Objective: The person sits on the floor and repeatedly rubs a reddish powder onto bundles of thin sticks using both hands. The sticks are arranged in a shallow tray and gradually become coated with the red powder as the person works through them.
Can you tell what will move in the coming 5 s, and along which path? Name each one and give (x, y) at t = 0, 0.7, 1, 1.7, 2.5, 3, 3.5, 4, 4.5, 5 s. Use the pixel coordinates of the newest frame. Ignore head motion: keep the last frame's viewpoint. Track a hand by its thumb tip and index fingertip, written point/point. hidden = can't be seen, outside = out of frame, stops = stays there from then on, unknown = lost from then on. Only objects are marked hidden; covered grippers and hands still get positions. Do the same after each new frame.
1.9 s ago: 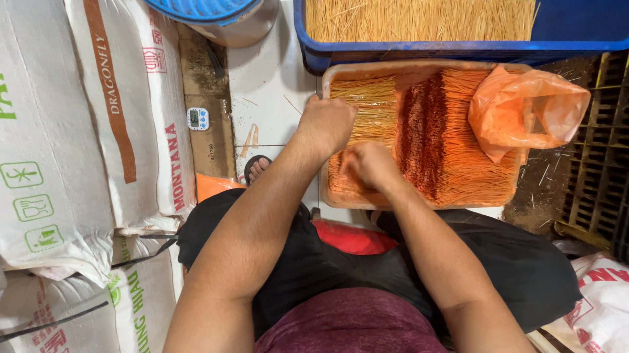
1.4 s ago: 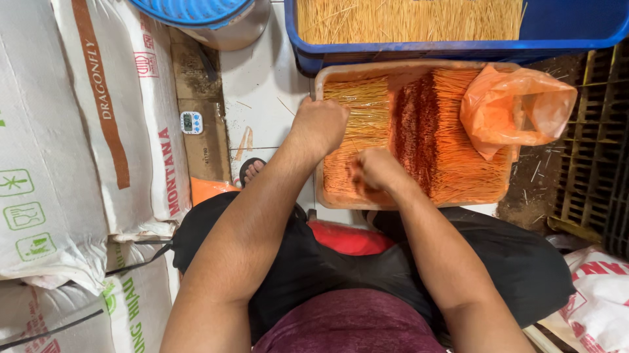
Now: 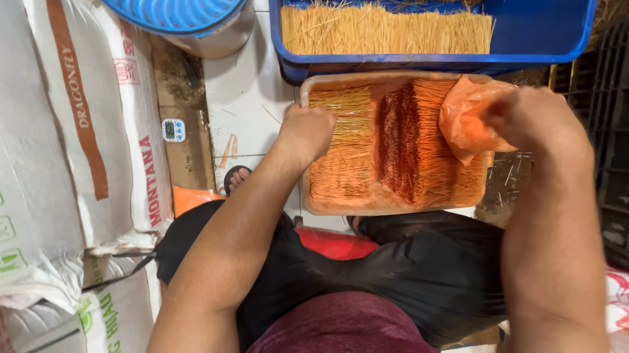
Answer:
left hand: (318, 135)/(326, 128) (317, 136)/(324, 127) (319, 132)/(324, 125) (319, 131)/(325, 125) (317, 123)/(321, 115) stops
right hand: (487, 118)/(489, 112) (483, 120)/(492, 108) (378, 174)/(375, 158) (360, 158)/(360, 155) (322, 161)/(320, 162) (333, 116)/(333, 118) (373, 119)/(372, 122) (363, 137)/(365, 133) (444, 88)/(453, 79) (471, 127)/(474, 123)

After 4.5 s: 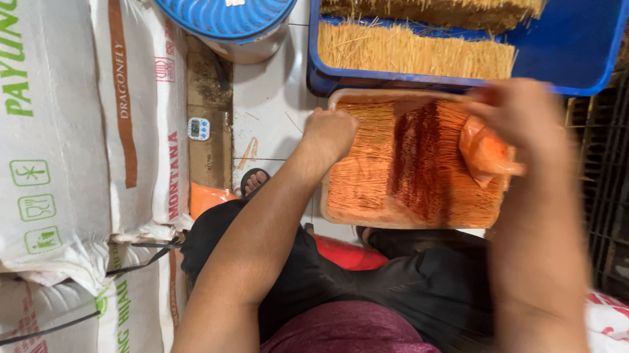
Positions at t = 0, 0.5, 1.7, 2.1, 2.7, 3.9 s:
right hand: (468, 112)/(477, 104) (486, 151)/(490, 147) (382, 130)/(378, 130) (378, 128)/(378, 125) (385, 113)/(381, 115) (400, 102)/(398, 108)

